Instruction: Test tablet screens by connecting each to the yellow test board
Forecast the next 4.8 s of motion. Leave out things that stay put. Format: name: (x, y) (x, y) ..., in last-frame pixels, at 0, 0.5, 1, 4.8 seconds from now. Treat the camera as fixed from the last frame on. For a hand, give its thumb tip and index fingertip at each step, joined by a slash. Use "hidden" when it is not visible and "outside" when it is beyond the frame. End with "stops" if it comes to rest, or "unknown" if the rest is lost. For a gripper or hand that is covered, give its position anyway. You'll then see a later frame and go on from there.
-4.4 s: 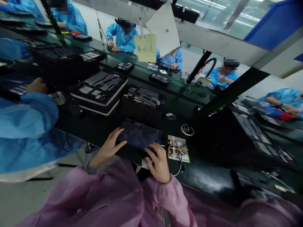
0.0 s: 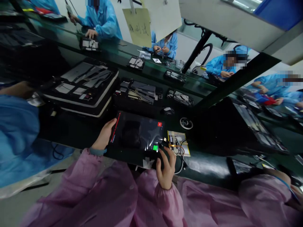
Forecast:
white USB cable: (181, 169) (181, 169) (181, 169) (174, 165)
right hand: (160, 159)/(159, 150) (139, 153)/(138, 145) (144, 156)/(142, 146) (168, 140)/(166, 139)

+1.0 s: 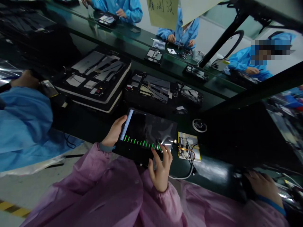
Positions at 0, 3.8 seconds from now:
white USB cable: (187, 177) (183, 172)
right hand: (153, 158)/(152, 148) (180, 143)/(177, 142)

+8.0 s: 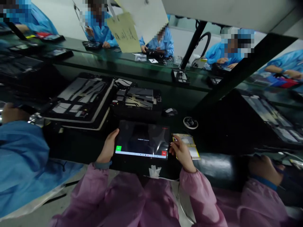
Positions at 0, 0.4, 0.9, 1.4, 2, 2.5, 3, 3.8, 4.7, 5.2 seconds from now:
tablet screen panel: hidden (144, 139) (146, 140) (146, 140) (146, 140) (145, 141) (144, 140) (144, 139) (143, 140) (138, 142)
short black cable with plug: (173, 141) (173, 141) (174, 141) (174, 141) (174, 142) (175, 144) (193, 146) (207, 168) stops
right hand: (171, 142)/(170, 137) (170, 144)/(169, 140) (170, 143)/(169, 141) (170, 143)/(169, 142) (170, 144)/(169, 143) (170, 145)/(169, 145) (188, 147)/(186, 145) (125, 129)/(123, 131) (188, 166)/(186, 168) (184, 143)/(184, 140)

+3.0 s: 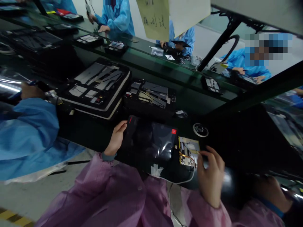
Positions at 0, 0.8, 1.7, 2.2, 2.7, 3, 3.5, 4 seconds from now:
tablet screen panel: (150, 138) (150, 137) (149, 138) (144, 138) stops
white USB cable: (186, 181) (186, 181) (186, 181) (186, 181) (186, 181) (186, 181) (202, 196) (220, 199)
short black cable with plug: (199, 153) (210, 179) stops
right hand: (198, 155)/(196, 152) (136, 124)/(133, 126) (197, 176)/(195, 177) (191, 149)/(191, 146) (190, 149)/(190, 145) (192, 149)/(190, 146) (198, 153)/(194, 147) (204, 176)/(197, 170)

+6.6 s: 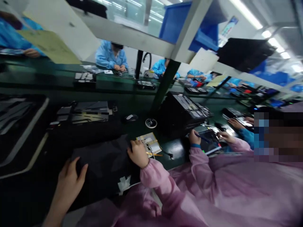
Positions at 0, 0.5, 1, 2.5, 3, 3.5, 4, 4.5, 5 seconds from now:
tablet screen panel: (103, 164) (85, 161) (101, 159) (95, 99) stops
tablet screen panel: (86, 112) (86, 112) (86, 112) (97, 107) (109, 124) (110, 160) (107, 160) (105, 162) (95, 166)
right hand: (130, 148)/(130, 144) (132, 150)/(127, 146) (132, 159)/(129, 153) unknown

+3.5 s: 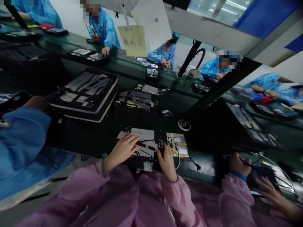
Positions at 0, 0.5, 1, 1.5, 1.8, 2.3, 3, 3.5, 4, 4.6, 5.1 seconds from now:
tablet screen panel: (141, 143) (139, 141) (139, 142) (134, 141) (136, 146) (133, 147) (142, 138) stops
left hand: (138, 146)/(140, 139) (140, 149)/(140, 141) (119, 157)/(120, 143) (111, 129)/(114, 126) (126, 130)/(126, 130) (130, 126)/(130, 128) (175, 143)/(176, 143) (174, 143)/(176, 143) (167, 146)/(168, 146) (169, 145)/(168, 145) (169, 143)/(169, 145)
right hand: (159, 149)/(162, 141) (151, 146)/(148, 142) (163, 135)/(158, 140) unknown

